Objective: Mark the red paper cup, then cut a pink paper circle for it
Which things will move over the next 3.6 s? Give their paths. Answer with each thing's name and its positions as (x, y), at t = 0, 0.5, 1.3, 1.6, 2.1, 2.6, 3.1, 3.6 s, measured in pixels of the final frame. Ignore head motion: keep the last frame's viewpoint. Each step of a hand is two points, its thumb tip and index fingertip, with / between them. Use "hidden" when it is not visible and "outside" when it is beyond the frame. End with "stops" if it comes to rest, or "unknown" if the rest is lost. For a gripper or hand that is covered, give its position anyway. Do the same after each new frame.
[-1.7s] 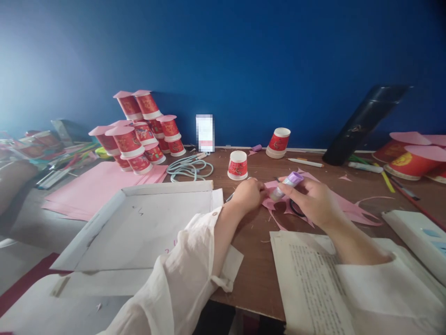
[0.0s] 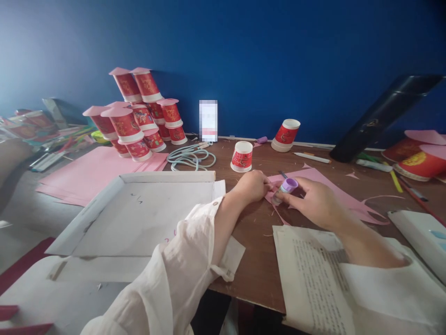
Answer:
white and purple glue stick: (284, 191) (284, 188) (292, 185) (290, 193) (287, 188) (289, 191) stops
right hand: (274, 192)/(276, 189) (277, 189)/(280, 189) (283, 186)/(285, 187) (280, 191)/(284, 193) stops

